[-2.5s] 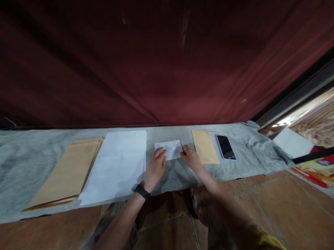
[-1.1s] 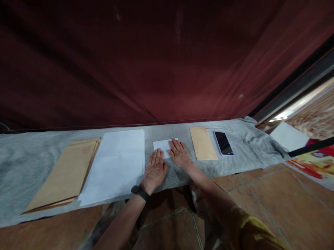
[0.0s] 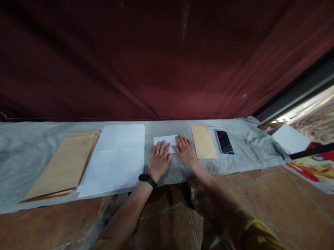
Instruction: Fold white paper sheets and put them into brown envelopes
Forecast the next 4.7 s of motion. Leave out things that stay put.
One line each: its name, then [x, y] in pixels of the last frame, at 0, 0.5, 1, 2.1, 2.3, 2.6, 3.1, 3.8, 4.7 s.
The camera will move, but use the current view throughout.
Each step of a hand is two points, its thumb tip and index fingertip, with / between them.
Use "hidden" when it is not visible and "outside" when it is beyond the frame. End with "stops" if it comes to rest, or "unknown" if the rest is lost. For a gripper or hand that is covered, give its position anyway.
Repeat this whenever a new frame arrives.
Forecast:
folded white paper: [166, 145] [166, 145] [167, 145] [167, 142] [167, 137] [165, 131] [158, 132] [170, 143] [169, 144]
left hand: [170, 155]/[169, 144] [169, 158]/[164, 146] [169, 158]/[165, 146] [164, 156]/[157, 146] [165, 151]/[161, 142] [162, 147]/[163, 146] [160, 142]/[158, 145] [156, 146]/[155, 145] [157, 148]/[155, 148]
right hand: [175, 147]/[177, 137] [175, 144]/[175, 135] [169, 150]/[167, 141] [178, 141]/[177, 140] [177, 139]/[175, 140] [170, 143]/[165, 141] [175, 138]/[174, 138] [179, 147]/[180, 149] [168, 150]/[164, 144]

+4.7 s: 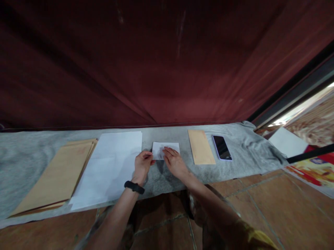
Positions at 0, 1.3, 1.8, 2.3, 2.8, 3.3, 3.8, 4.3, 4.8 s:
left hand: [154, 155]/[152, 155] [165, 163]/[159, 152] [163, 157]/[160, 146] [162, 156]/[164, 145] [162, 153]/[159, 144] [159, 155]/[154, 145] [154, 157]/[151, 149] [117, 158]/[106, 150] [69, 172]/[43, 180]
right hand: [165, 157]/[161, 151] [171, 157]/[173, 147] [174, 156]/[176, 147] [162, 152]/[162, 145] [167, 154]/[167, 146] [173, 154]/[174, 145] [174, 154]/[176, 145] [170, 157]/[169, 148] [169, 157]/[169, 149]

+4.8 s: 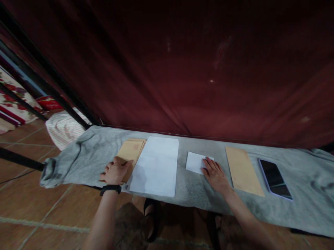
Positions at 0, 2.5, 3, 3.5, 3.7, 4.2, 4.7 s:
folded white paper: [199, 163] [206, 162] stops
brown envelope: [124, 159] [168, 155] [170, 155] [174, 161] [167, 168] [168, 172] [170, 171]
left hand: [130, 160]/[117, 161] [171, 163]/[167, 160] [176, 166]/[174, 162] [193, 188]/[194, 175] [180, 184]/[181, 158] [175, 191]/[176, 158] [178, 188]/[180, 159]
right hand: [204, 170]/[203, 161] [187, 164]/[186, 163] [189, 164]/[187, 162] [190, 165]/[188, 163] [186, 169]/[185, 167] [185, 172]/[181, 170] [186, 171]/[184, 170]

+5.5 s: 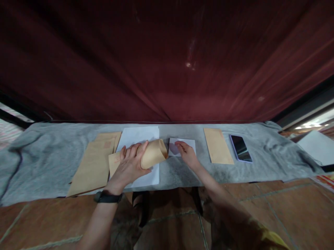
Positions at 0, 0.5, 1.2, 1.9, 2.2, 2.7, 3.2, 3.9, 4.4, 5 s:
brown envelope: [138, 159] [141, 160] [139, 155] [142, 154] [143, 154] [143, 154] [143, 157] [143, 159] stops
left hand: [149, 167]/[148, 142] [149, 171]/[151, 145] [152, 163]/[153, 142] [153, 163]/[158, 142] [154, 163]/[159, 142] [153, 162]/[159, 142] [152, 166]/[151, 142] [151, 170]/[152, 145] stops
right hand: [177, 146]/[172, 145] [173, 154]/[172, 146] [187, 153]/[187, 144] [178, 153]/[180, 144] [183, 154]/[188, 143] [187, 152]/[196, 143] [190, 149]/[191, 147] [193, 147]/[192, 145] [189, 148]/[187, 146] [189, 151]/[186, 151]

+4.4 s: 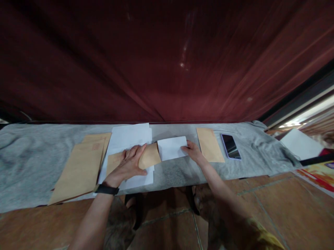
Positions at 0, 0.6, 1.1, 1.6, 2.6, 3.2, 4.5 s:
folded white paper: [173, 148] [173, 150] [171, 152] [172, 153] [175, 154] [170, 155] [171, 151]
brown envelope: [134, 161] [134, 161] [138, 161] [141, 160] [141, 159] [141, 159] [142, 154]
left hand: [144, 171]/[144, 145] [144, 172]/[145, 146] [148, 174]/[150, 147] [153, 172]/[155, 149] [159, 165]/[157, 150] [157, 162]/[152, 147] [123, 148]/[118, 140]
right hand: [182, 148]/[180, 146] [182, 151]/[179, 151] [180, 150]/[181, 153] [181, 153]/[182, 157] [184, 151]/[184, 155] [177, 153]/[177, 157] [172, 152]/[173, 152]

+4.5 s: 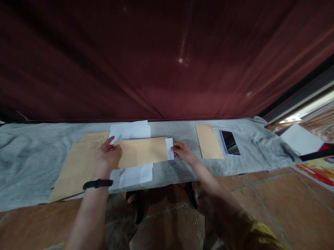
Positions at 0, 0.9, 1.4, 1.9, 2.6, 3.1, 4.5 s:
brown envelope: [140, 152] [147, 151] [148, 152] [151, 144] [165, 131] [168, 134] [171, 138]
left hand: [121, 146]/[116, 138] [128, 144]/[125, 136] unknown
right hand: [170, 149]/[172, 150] [168, 148]/[171, 150] [168, 150]/[168, 149] [170, 145]/[170, 145] [175, 144]/[176, 144] [173, 146]/[173, 146] [178, 156]/[177, 147]

